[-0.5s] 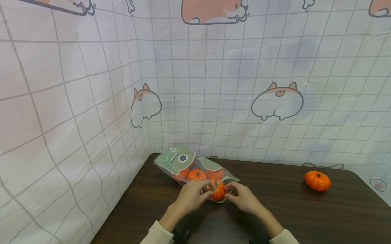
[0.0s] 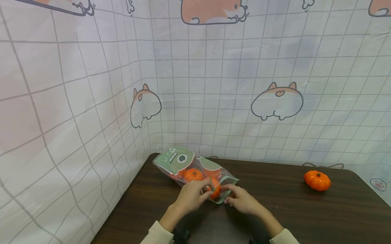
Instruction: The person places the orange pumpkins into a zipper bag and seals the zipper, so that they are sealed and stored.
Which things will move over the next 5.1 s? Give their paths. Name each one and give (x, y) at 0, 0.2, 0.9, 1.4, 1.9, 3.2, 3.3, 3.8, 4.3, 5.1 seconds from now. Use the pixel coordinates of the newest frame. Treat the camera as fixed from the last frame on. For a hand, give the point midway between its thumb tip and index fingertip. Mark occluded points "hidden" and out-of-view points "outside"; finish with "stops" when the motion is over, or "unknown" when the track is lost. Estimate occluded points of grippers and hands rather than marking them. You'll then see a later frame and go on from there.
small orange pumpkin: (318, 181) (318, 181) (318, 181) (318, 181) (318, 181) (318, 181) (318, 182) (317, 181) (314, 183) (310, 187)
right hand: (221, 191) (221, 191) (230, 184) (244, 175) (260, 170) (316, 176) (316, 176) (312, 176) (309, 178) (305, 181)

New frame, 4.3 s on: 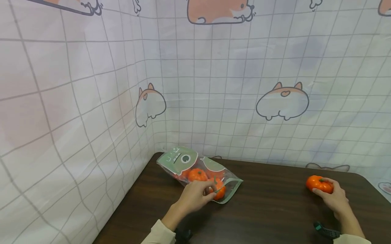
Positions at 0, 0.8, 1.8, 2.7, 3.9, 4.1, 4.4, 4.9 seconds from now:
small orange pumpkin: (320, 185) (316, 189) (309, 191) (299, 180) (275, 179) (270, 180) (264, 183) (255, 188)
right hand: (315, 179) (310, 183) (304, 184) (295, 175) (273, 175) (267, 177) (261, 180) (252, 185)

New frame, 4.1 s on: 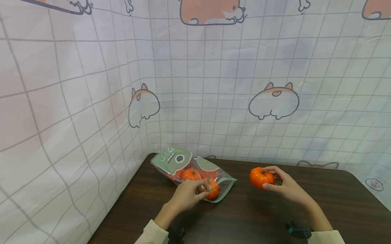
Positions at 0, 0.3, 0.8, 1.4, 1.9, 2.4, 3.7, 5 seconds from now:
small orange pumpkin: (262, 178) (256, 181) (248, 186) (238, 193) (231, 191) (226, 193) (225, 190) (223, 188)
right hand: (260, 175) (253, 178) (245, 183) (235, 189) (228, 187) (225, 189) (224, 187) (224, 185)

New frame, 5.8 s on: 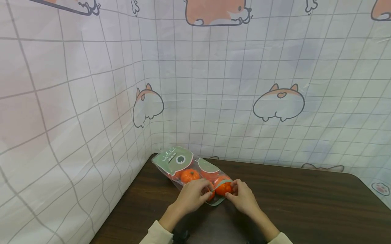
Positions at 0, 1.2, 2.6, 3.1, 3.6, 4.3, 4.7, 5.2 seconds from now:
small orange pumpkin: (224, 187) (220, 180) (227, 175) stops
left hand: (211, 190) (211, 190) (213, 191) (214, 192) (216, 190) (208, 191) (214, 193) (219, 196)
right hand: (226, 187) (221, 188) (224, 185) (226, 179) (229, 178) (237, 175) (240, 175) (240, 184)

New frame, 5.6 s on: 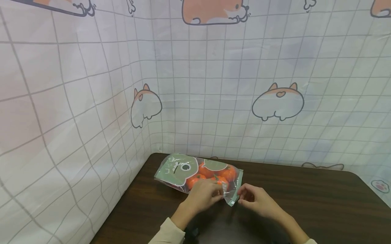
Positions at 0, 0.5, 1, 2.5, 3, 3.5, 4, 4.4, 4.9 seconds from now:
left hand: (220, 194) (221, 194) (220, 193) (223, 193) (223, 193) (221, 192) (220, 189) (218, 187) (216, 185)

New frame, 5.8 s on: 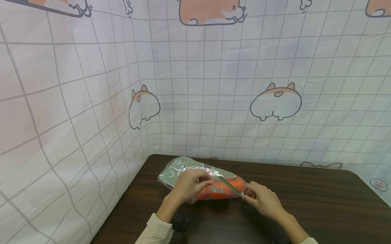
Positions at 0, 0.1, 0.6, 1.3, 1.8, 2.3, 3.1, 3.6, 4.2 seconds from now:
left hand: (211, 181) (211, 180) (207, 177) (205, 175) (203, 173) (201, 172) (198, 170) stops
right hand: (240, 194) (241, 194) (243, 193) (244, 193) (246, 193) (247, 193) (249, 192) stops

